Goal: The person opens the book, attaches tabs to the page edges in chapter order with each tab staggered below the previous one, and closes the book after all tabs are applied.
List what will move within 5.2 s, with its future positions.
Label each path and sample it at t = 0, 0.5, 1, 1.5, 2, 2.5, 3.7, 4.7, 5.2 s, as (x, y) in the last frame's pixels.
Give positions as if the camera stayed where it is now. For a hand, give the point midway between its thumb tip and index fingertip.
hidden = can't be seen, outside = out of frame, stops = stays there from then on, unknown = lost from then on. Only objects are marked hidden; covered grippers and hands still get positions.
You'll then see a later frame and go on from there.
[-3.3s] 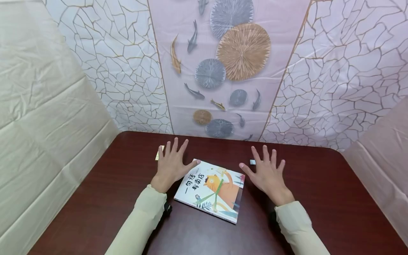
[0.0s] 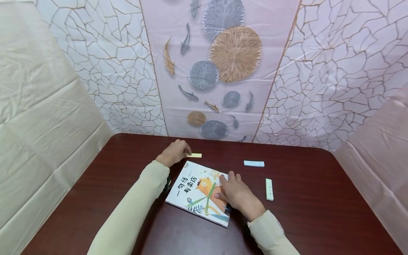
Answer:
illustrated children's book: (201, 193) (201, 193) (201, 193) (199, 194) (190, 195) (188, 196) (186, 194) (190, 187) (191, 187)
yellow sticky tab pad: (194, 155) (201, 157) (200, 157) (200, 157) (200, 157) (200, 157) (212, 163) (232, 188) (239, 202)
left hand: (193, 155) (200, 155) (197, 159) (203, 188) (205, 190) (201, 193) (199, 194) (202, 191) (202, 189)
right hand: (222, 187) (222, 187) (222, 186) (220, 192) (221, 192) (213, 164) (218, 165) (238, 189) (247, 203)

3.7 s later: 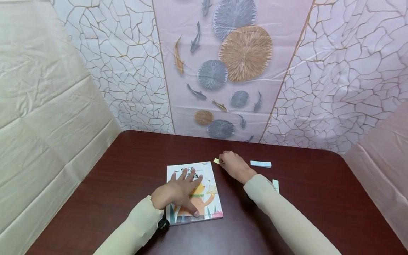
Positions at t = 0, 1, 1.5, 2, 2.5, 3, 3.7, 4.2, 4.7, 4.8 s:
illustrated children's book: (193, 192) (197, 185) stops
yellow sticky tab pad: (219, 162) (238, 188) (245, 202) (256, 207) (262, 207) stops
green sticky tab pad: (276, 187) (276, 187) (276, 187) (276, 187) (277, 192) (275, 190) (264, 185) (265, 186) (267, 189) (266, 189)
right hand: (224, 165) (244, 189) (253, 203) (262, 207) (277, 189) (277, 192) (266, 185) (273, 185) (274, 188) (272, 189)

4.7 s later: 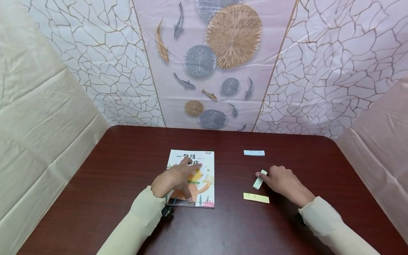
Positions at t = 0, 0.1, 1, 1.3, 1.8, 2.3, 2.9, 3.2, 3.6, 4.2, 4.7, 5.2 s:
yellow sticky tab pad: (256, 198) (256, 198) (256, 198) (256, 198) (256, 198) (256, 198) (256, 198) (256, 198) (256, 196) (254, 189) (252, 177) (250, 170)
green sticky tab pad: (260, 179) (260, 180) (254, 171) (254, 171) (254, 171) (254, 175) stops
blue sticky tab pad: (254, 153) (254, 153) (253, 152) (253, 153) (253, 162) (252, 166) stops
right hand: (267, 178) (265, 179) (258, 157) (257, 154) (258, 162) (258, 167) (260, 180) (263, 187) (260, 195) (260, 188) (259, 176) (257, 169)

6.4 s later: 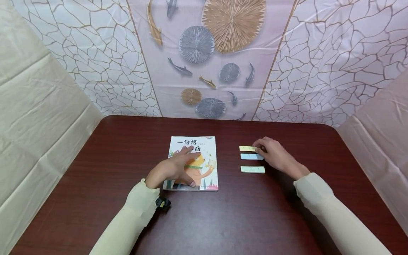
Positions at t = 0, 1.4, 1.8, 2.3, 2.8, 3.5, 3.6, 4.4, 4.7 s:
right hand: (257, 149) (258, 166) (258, 167) (265, 165) (264, 174) (263, 175) (264, 173) (259, 134) (251, 137)

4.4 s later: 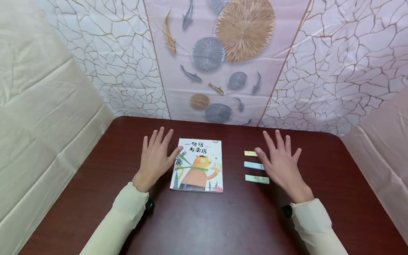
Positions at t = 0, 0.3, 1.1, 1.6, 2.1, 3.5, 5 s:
illustrated children's book: (198, 164) (198, 164) (198, 164) (198, 164) hidden (207, 172) (191, 171)
left hand: (182, 139) (178, 134) (185, 142) (199, 157) unknown
right hand: (264, 140) (257, 142) (255, 146) (246, 149) (220, 150) (228, 143) (224, 174)

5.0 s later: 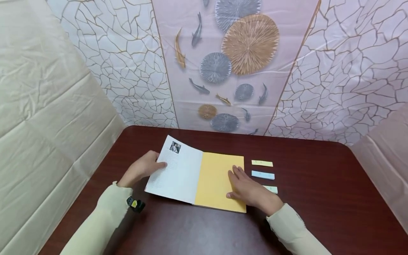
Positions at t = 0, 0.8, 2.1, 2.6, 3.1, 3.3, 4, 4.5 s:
left hand: (170, 164) (201, 174) unknown
right hand: (231, 182) (233, 181) (239, 169) (238, 157) (225, 168) (221, 172) (232, 182) (232, 182)

